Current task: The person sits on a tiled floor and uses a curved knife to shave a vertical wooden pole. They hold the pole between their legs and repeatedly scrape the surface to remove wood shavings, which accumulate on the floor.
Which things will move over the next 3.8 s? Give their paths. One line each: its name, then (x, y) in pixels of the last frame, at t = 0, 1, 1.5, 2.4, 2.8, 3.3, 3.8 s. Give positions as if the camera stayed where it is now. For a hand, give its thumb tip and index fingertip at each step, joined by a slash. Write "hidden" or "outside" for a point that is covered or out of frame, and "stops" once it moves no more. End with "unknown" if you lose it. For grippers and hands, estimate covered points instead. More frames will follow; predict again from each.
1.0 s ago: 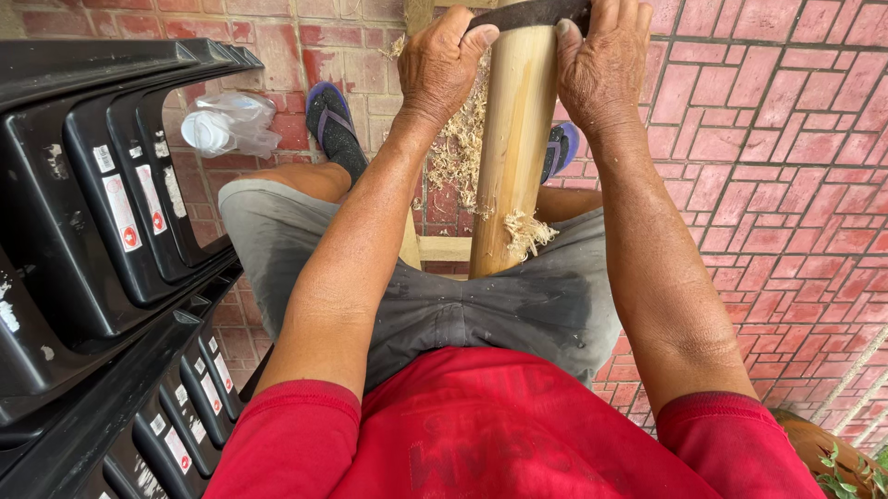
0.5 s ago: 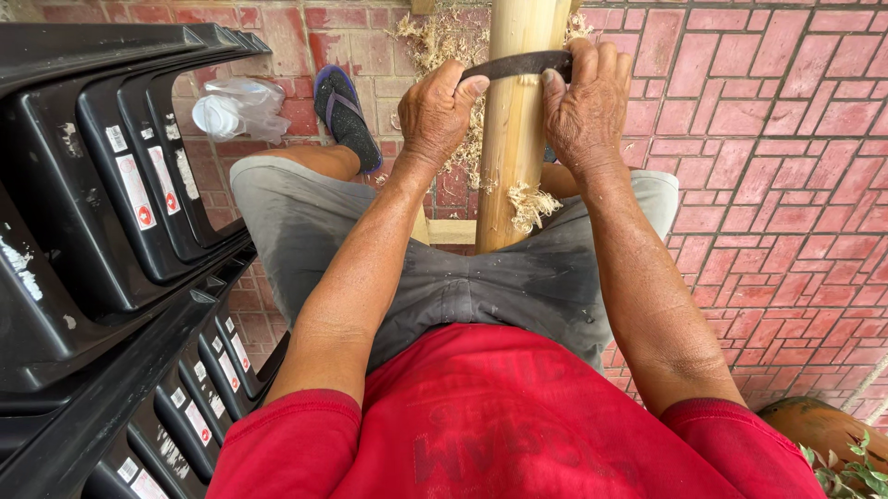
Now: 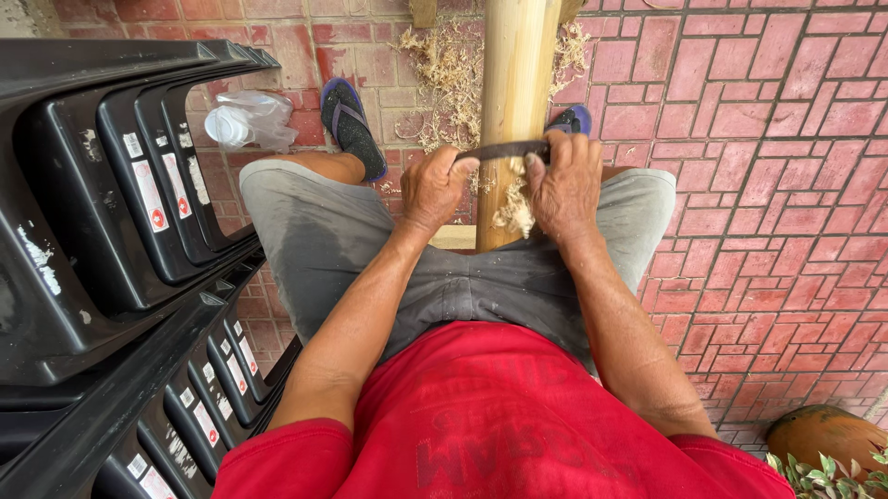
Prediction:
curved dark metal knife: (505, 150) (515, 93) outside (505, 154) (518, 46) (510, 105) (510, 159)
left hand: (475, 161)/(455, 169) (479, 101)/(460, 119) (484, 26)/(463, 40) (474, 165)/(454, 170) (483, 78)/(460, 93) (476, 118)/(458, 134) (480, 163)/(458, 171)
right hand: (530, 157)/(549, 134) (542, 92)/(560, 74) (553, 15)/outside (536, 157)/(548, 133) (549, 65)/(565, 40) (537, 112)/(556, 92) (531, 161)/(551, 139)

